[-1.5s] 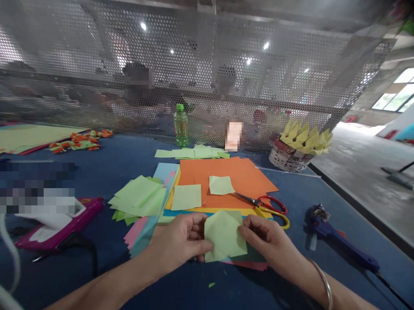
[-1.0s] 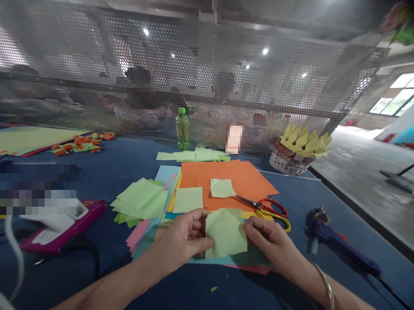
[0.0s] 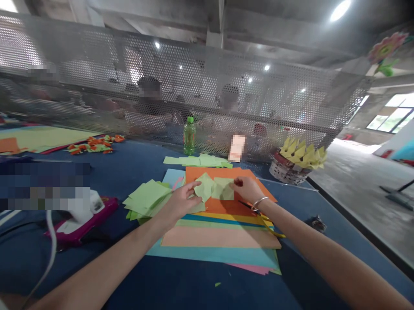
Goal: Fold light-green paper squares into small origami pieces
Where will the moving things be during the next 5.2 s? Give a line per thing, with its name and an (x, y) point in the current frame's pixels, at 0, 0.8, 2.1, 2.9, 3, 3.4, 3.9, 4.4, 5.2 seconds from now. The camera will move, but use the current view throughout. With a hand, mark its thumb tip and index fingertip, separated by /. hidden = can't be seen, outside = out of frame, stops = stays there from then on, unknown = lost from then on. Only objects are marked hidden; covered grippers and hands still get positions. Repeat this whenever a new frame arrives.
light-green paper square: (223, 189) (226, 218) (224, 223) (222, 219) (222, 219) (222, 217) (223, 216) (225, 211) (226, 214)
left hand: (206, 197)/(204, 182) (223, 218)/(219, 218) (217, 212)/(213, 217) (215, 208)/(211, 212) (214, 208)/(211, 212) (214, 207)/(210, 213) (214, 207)/(214, 209) (219, 221)/(218, 214) (219, 216)/(211, 221)
right hand: (230, 183)/(235, 187) (237, 210)/(243, 220) (233, 224)/(238, 232) (231, 229)/(238, 238) (231, 228)/(239, 238) (233, 225)/(234, 230) (232, 224)/(232, 228) (234, 221)/(232, 220) (235, 224)/(236, 231)

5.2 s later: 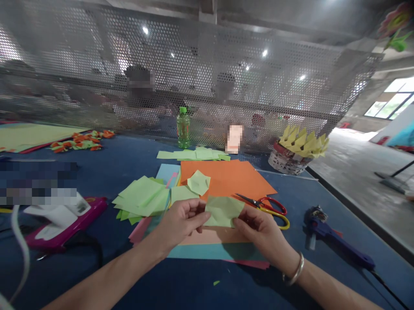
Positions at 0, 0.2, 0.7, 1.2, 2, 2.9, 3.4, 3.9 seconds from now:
light-green paper square: (223, 211) (223, 211) (220, 212) (219, 227) (219, 222) (222, 217) (221, 216) (222, 220)
right hand: (233, 220)/(235, 226) (233, 220)/(235, 227) (233, 219)/(231, 220) (231, 223)/(229, 223) (234, 222)/(235, 224) (235, 214)/(242, 227) (235, 215)/(238, 222) (236, 215)/(238, 219)

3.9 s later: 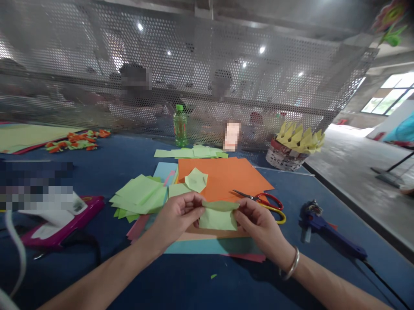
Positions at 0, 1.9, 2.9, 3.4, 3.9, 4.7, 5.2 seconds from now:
light-green paper square: (219, 216) (224, 210) (218, 218) (220, 213) (220, 221) (222, 219) (219, 211)
right hand: (233, 211)/(234, 214) (230, 215)/(232, 220) (228, 227)/(229, 227) (233, 221)/(232, 225) (233, 230)/(231, 228) (229, 221)/(231, 208) (230, 216)/(234, 204)

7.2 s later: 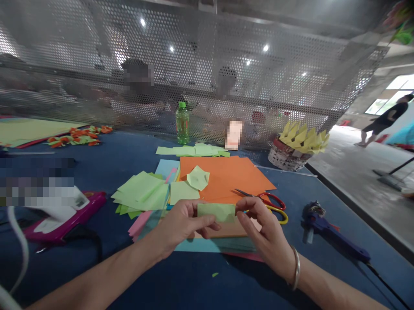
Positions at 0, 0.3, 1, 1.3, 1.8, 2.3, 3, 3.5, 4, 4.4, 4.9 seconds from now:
left hand: (220, 217)/(220, 216) (220, 216)/(220, 216) (216, 199)/(218, 214) (220, 209)/(219, 208) (220, 211)/(218, 209) (224, 218)/(219, 212) (213, 208)/(212, 201) (214, 214)/(214, 196) (212, 209)/(209, 194) (212, 210)/(211, 197) (212, 208)/(211, 199)
right hand: (240, 214)/(237, 210) (240, 217)/(234, 216) (241, 219)/(235, 219) (243, 223)/(234, 223) (241, 227)/(227, 222) (234, 220)/(229, 220) (241, 215)/(233, 209) (241, 211)/(234, 205) (241, 214)/(235, 213) stops

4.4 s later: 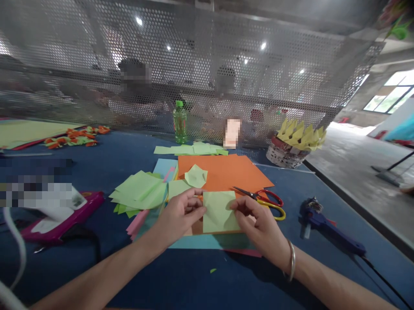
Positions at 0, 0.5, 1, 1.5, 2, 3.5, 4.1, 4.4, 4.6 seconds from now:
light-green paper square: (220, 212) (220, 211) (220, 211) (221, 210) (224, 212) (228, 209) (223, 190) stops
light-green paper square: (139, 188) (139, 188) (139, 188) (139, 188) (141, 179) (207, 200) (206, 205) (208, 209) (211, 214)
left hand: (209, 208)/(208, 195) (209, 206)/(208, 197) (208, 207)/(207, 198) (208, 205)/(208, 198) (159, 195)/(151, 200) (193, 195)/(195, 195) (195, 198)/(198, 188) (199, 203)/(201, 188) (203, 206)/(204, 191)
right hand: (238, 212)/(231, 211) (239, 213)/(231, 210) (237, 209)/(232, 208) (237, 208)/(232, 207) (238, 209)/(233, 208) (238, 209)/(232, 207) (237, 206)/(229, 204) (233, 209)/(229, 217) (225, 221)/(232, 228)

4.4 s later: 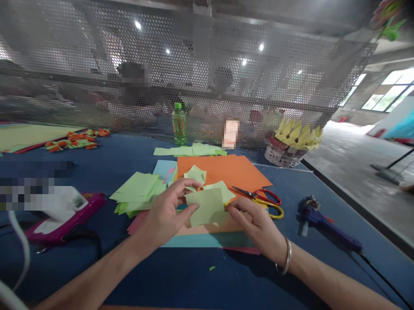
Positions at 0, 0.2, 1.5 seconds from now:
light-green paper square: (221, 190) (221, 190) (171, 181)
light-green paper square: (206, 207) (209, 211) (220, 196)
left hand: (198, 202)/(200, 187) (202, 205)/(203, 191) (202, 203)/(199, 175)
right hand: (231, 207)/(228, 216) (224, 220)/(230, 227) (234, 204)/(240, 215)

